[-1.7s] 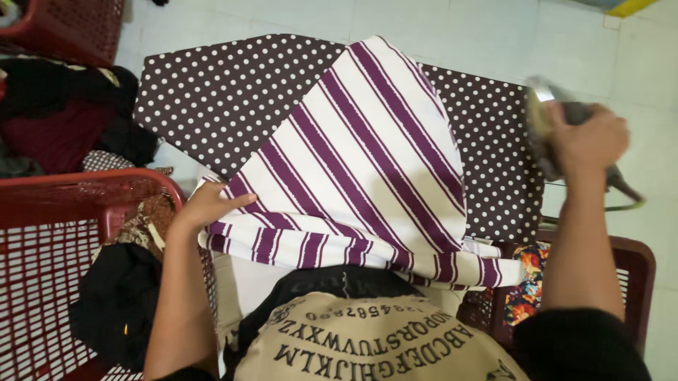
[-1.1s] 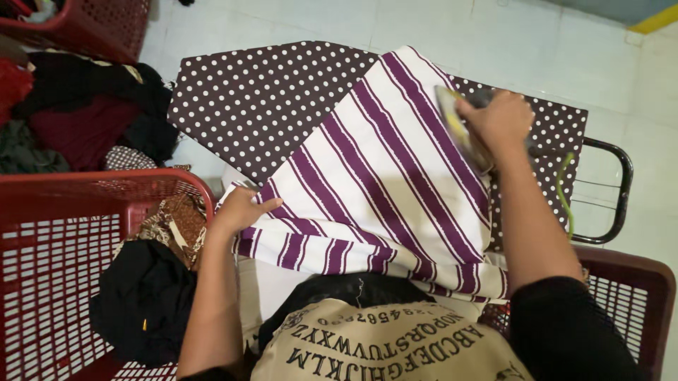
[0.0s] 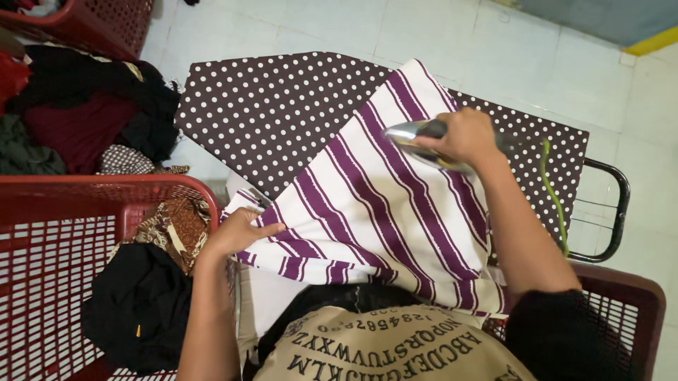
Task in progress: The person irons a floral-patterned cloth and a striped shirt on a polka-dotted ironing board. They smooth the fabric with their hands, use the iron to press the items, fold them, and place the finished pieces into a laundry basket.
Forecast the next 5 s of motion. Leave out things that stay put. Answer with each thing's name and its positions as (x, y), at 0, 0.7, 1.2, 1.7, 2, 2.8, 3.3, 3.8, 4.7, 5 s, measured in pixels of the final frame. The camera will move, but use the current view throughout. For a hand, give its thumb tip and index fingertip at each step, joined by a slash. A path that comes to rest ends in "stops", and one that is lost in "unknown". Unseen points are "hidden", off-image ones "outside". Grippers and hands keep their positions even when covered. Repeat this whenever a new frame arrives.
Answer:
gray and yellow clothes iron: (443, 144) (403, 107) (333, 149) (417, 94) (438, 95) (622, 213) (615, 197) (602, 201) (619, 205) (619, 205)
purple and white striped shirt: (387, 201) (379, 209) (376, 214) (382, 216) (383, 216) (368, 208) (369, 198) (370, 202) (371, 214) (376, 209)
left hand: (282, 228)/(276, 226) (266, 233)/(259, 242) (260, 225)/(241, 248) (262, 229)/(249, 250) (264, 229)/(254, 249) (276, 224)/(255, 223) (272, 214)/(258, 213) (287, 247)/(266, 228) (289, 267)/(286, 234) (288, 231)/(281, 196)
right hand: (415, 142)/(433, 126) (378, 130)/(396, 107) (319, 182)/(342, 162) (397, 95)/(418, 78) (422, 80)/(446, 72) (622, 181)/(638, 193) (612, 167)/(628, 173) (597, 172)/(620, 175) (434, 303)/(438, 276) (447, 252)/(457, 226)

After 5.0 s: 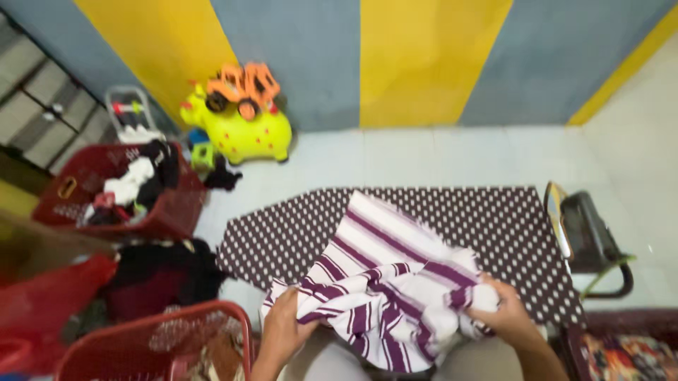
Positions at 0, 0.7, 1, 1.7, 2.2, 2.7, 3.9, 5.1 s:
gray and yellow clothes iron: (576, 229) (576, 229) (576, 229) (576, 229) (576, 229) (576, 229) (576, 229) (501, 281)
purple and white striped shirt: (387, 280) (362, 203) (362, 218) (380, 236) (399, 244) (365, 224) (381, 221) (380, 222)
left hand: (315, 316)/(305, 285) (301, 247)/(299, 235) (322, 247)/(314, 240) (335, 318)/(325, 293) (320, 259)/(310, 271) (239, 216)/(259, 200) (311, 247)/(308, 248) (307, 239)/(307, 242)
right hand: (463, 310)/(464, 283) (461, 228)/(456, 210) (439, 233)/(436, 200) (484, 318)/(486, 302) (475, 261)/(508, 252) (446, 198)/(458, 188) (535, 258)/(558, 255) (470, 282)/(499, 278)

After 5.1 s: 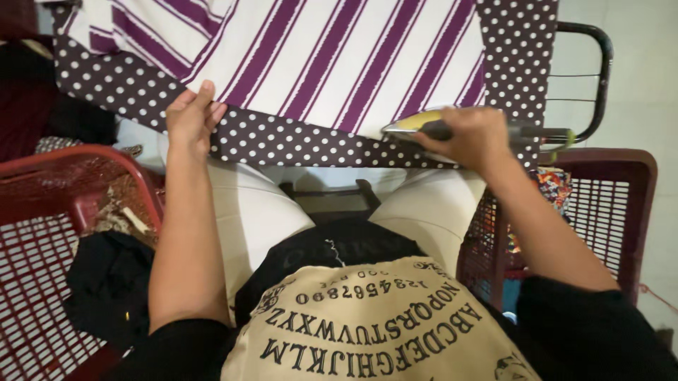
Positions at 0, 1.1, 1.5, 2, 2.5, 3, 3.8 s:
gray and yellow clothes iron: (458, 131) (465, 134) (446, 130) (409, 124) (343, 119) (460, 142) (312, 111)
purple and white striped shirt: (312, 55) (317, 68) (320, 67) (317, 66) (319, 58) (318, 69) (312, 49)
right hand: (416, 133)/(448, 127) (426, 131)/(459, 128) (408, 127)/(440, 122) (371, 121)/(402, 121) (298, 117)/(325, 111) (419, 133)/(445, 130) (274, 107)/(302, 100)

